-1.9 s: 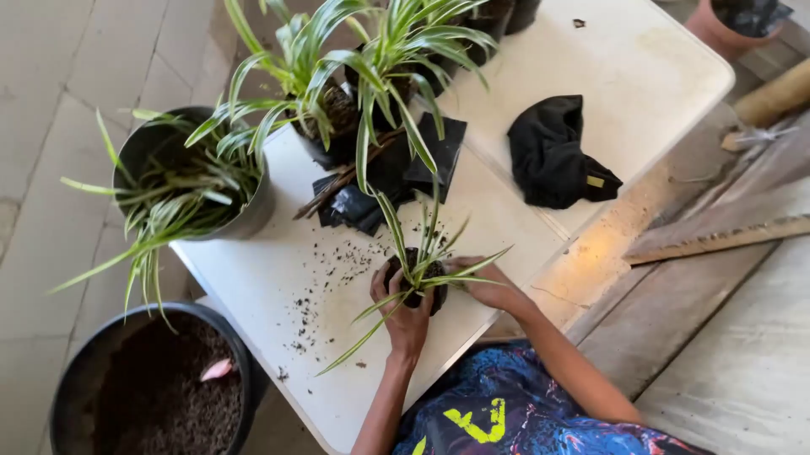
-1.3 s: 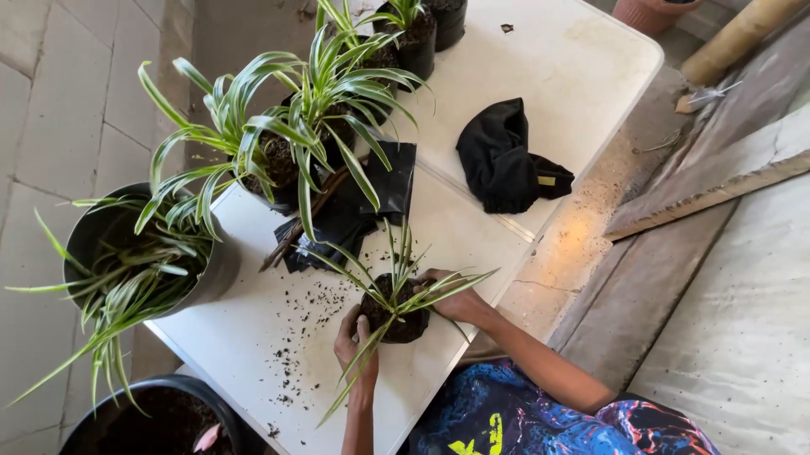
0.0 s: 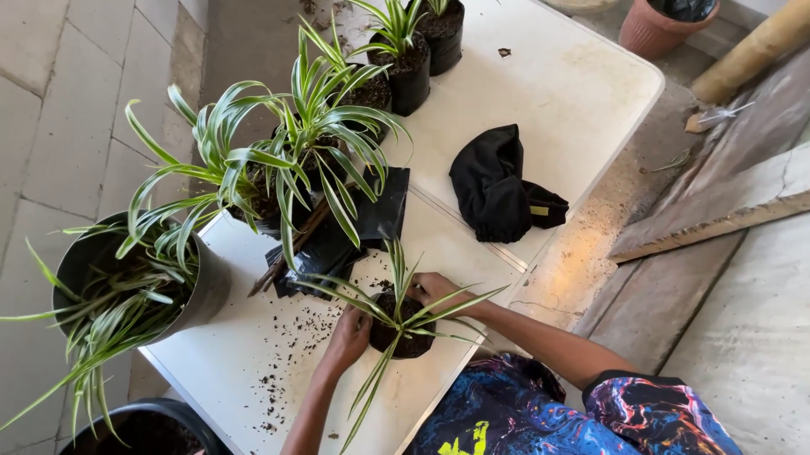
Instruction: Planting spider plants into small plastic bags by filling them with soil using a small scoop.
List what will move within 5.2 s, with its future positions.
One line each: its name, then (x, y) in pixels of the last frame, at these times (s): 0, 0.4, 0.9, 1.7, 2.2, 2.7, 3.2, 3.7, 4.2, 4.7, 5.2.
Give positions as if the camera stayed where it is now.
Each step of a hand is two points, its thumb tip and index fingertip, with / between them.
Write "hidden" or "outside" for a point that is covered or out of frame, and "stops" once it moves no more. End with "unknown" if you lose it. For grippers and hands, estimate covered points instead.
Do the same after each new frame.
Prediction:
open black plastic planting bag: (401, 326) (402, 328) (401, 327) (397, 330) (397, 336) (396, 341) (396, 343) (394, 342) (390, 338) stops
left hand: (370, 317)/(373, 327) (378, 309)/(387, 293) (379, 306)/(388, 292) (382, 298)/(380, 296) (368, 313)/(369, 309) (370, 320)/(372, 330) (368, 335)/(364, 338) (367, 357)/(365, 357) (361, 349)/(360, 355) (367, 362)/(376, 372) (377, 369)/(375, 365)
right hand: (405, 289)/(405, 297) (398, 292)/(409, 295) (403, 293)/(411, 295) (394, 296)/(405, 296) (379, 301)/(389, 303) (379, 303)/(385, 306) (381, 302)/(386, 306) (410, 312)/(414, 315) (413, 311)/(415, 319) (414, 317)/(418, 323) (421, 323)/(420, 331)

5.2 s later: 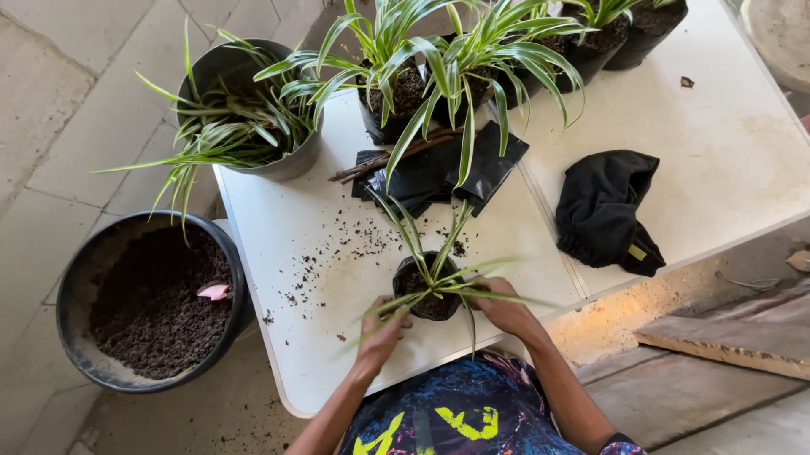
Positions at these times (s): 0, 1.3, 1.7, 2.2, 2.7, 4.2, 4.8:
left hand: (406, 308)/(405, 304) (404, 299)/(397, 316) (397, 299)/(392, 310) (398, 283)/(395, 283) (398, 280)/(396, 279) (395, 286)/(396, 280) (396, 291)/(395, 272)
right hand: (465, 291)/(460, 298) (453, 275)/(459, 275) (458, 265)/(460, 269) (450, 258)/(449, 260) (449, 255)/(445, 257) (436, 256)/(435, 255) (443, 258)/(443, 253)

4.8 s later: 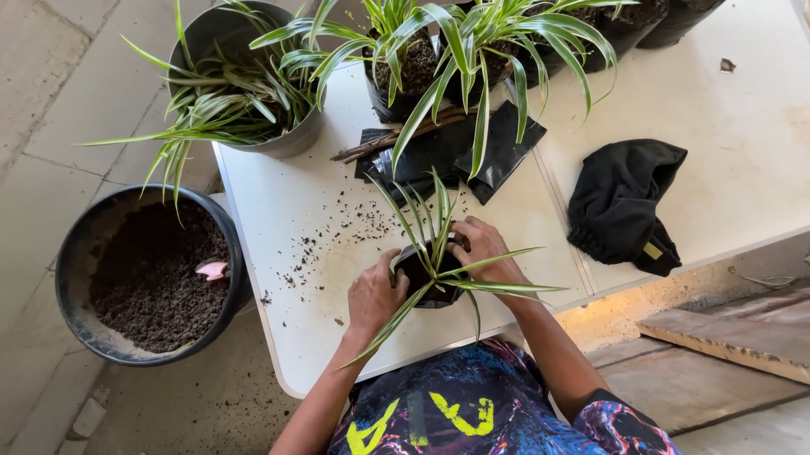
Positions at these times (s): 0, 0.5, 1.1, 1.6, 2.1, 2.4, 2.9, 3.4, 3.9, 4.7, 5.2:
small spider plant: (434, 277) (436, 265) (452, 280) (447, 278) (437, 288) (414, 287) (378, 301) (361, 310) (325, 314) (315, 326) (315, 328)
open black plastic planting bag: (430, 276) (437, 277) (424, 261) (426, 259) (427, 260) (406, 262) (367, 276) (368, 274) (334, 284) (309, 303) (316, 296)
left hand: (398, 275)/(398, 256) (440, 300)/(429, 255) (448, 286)/(461, 252) (458, 282)/(458, 268) (458, 278)/(455, 271) (432, 274)/(429, 273) (395, 286)/(387, 278) (374, 281)/(375, 290) (337, 290)/(338, 296) (316, 307)/(317, 304) (326, 308)/(328, 304)
right hand: (448, 244)/(449, 239) (452, 258)/(427, 248) (460, 269)/(442, 275) (489, 241)/(507, 220) (470, 259)/(461, 255) (431, 263)/(436, 252) (401, 264)/(397, 256) (397, 262)/(388, 254) (357, 265)/(350, 267) (360, 320)/(356, 313) (353, 327)/(352, 320)

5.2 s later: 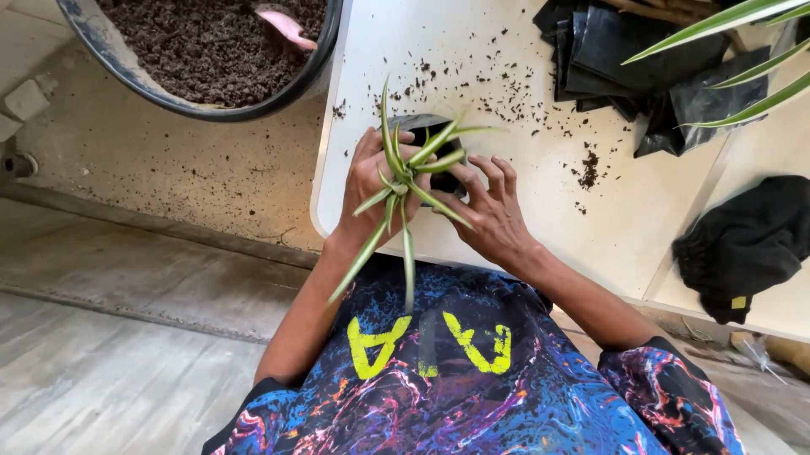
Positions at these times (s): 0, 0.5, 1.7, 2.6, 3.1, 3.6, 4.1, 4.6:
small spider plant: (401, 185) (408, 173) (427, 195) (413, 183) (421, 183) (474, 206) (458, 223) (465, 212)
small pink scoop: (286, 27) (286, 27) (286, 27) (286, 27) (286, 27) (286, 27) (286, 27) outside
left hand: (427, 169)/(431, 166) (432, 166)/(429, 175) (436, 196)/(427, 178) (433, 178)/(422, 169) (440, 193)/(435, 179) (477, 185)/(469, 183) (474, 200)/(441, 209) (470, 201)/(459, 201)
right hand: (431, 203)/(436, 196) (426, 207)/(433, 208) (442, 208)/(444, 205) (460, 170)/(468, 175) (439, 199)/(439, 118) (449, 223)/(444, 209) (297, 59)/(292, 5) outside

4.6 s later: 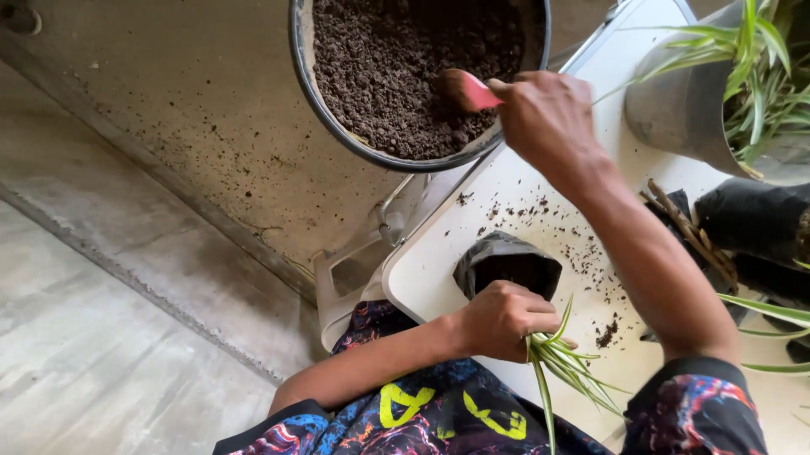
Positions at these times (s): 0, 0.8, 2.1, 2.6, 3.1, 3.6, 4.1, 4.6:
small spider plant: (547, 348) (548, 342) (510, 341) (513, 342) (505, 344) (525, 354) (527, 358) (530, 365)
small pink scoop: (471, 91) (437, 102) (591, 298) (561, 292) (555, 301) (559, 315) (564, 301) (544, 287)
left hand: (553, 340)/(546, 336) (559, 336)/(537, 334) (553, 346)/(518, 341) (554, 343)/(524, 346) (541, 346)/(517, 348) (564, 355)/(530, 349) (567, 356)/(533, 352) (573, 365)/(535, 357)
right hand: (511, 111)/(509, 115) (453, 131)/(457, 118) (610, 330)/(612, 298) (581, 344)/(573, 311) (578, 350)/(574, 322) (569, 365)/(558, 310) (575, 342)/(552, 290) (554, 330)/(533, 283)

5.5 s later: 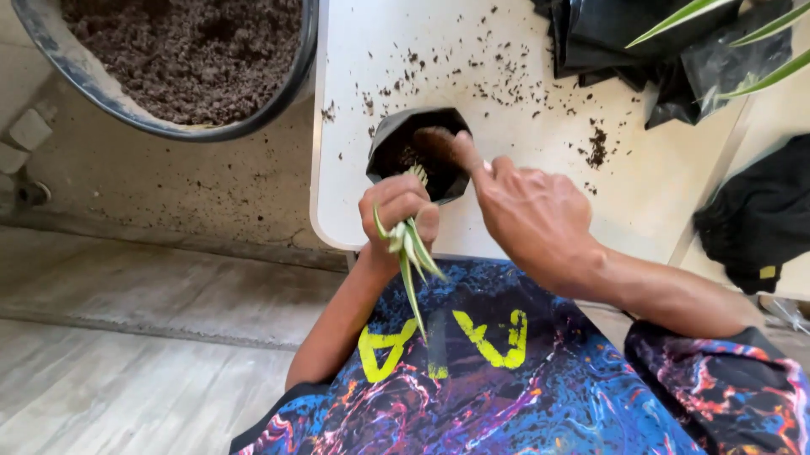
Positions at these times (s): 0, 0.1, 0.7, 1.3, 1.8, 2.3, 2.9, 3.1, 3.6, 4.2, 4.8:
small spider plant: (404, 233) (400, 226) (395, 215) (391, 203) (393, 206) (399, 208) (393, 216) (391, 225) (394, 235) (397, 242) (400, 243)
small pink scoop: (443, 143) (448, 161) (465, 170) (453, 181) (448, 187) (459, 169) (452, 163) (466, 144) (436, 146) (433, 153) (450, 158)
left hand: (437, 201)/(425, 224) (433, 196)/(416, 219) (427, 184)/(417, 205) (423, 169)/(415, 203) (427, 166)/(419, 204) (434, 173)/(425, 209) (427, 182)/(420, 214) (423, 187)/(418, 221) (427, 201)/(420, 224) (426, 212)/(421, 233) (430, 214)/(425, 233)
right hand: (504, 184)/(456, 129) (512, 204)/(462, 150) (511, 169)/(500, 166) (507, 182)/(504, 194) (504, 170)/(513, 198) (510, 158)/(517, 176) (491, 160)/(501, 163) (542, 167)/(523, 162) (488, 176)/(444, 140) (478, 172)/(427, 144) (501, 183)/(455, 154)

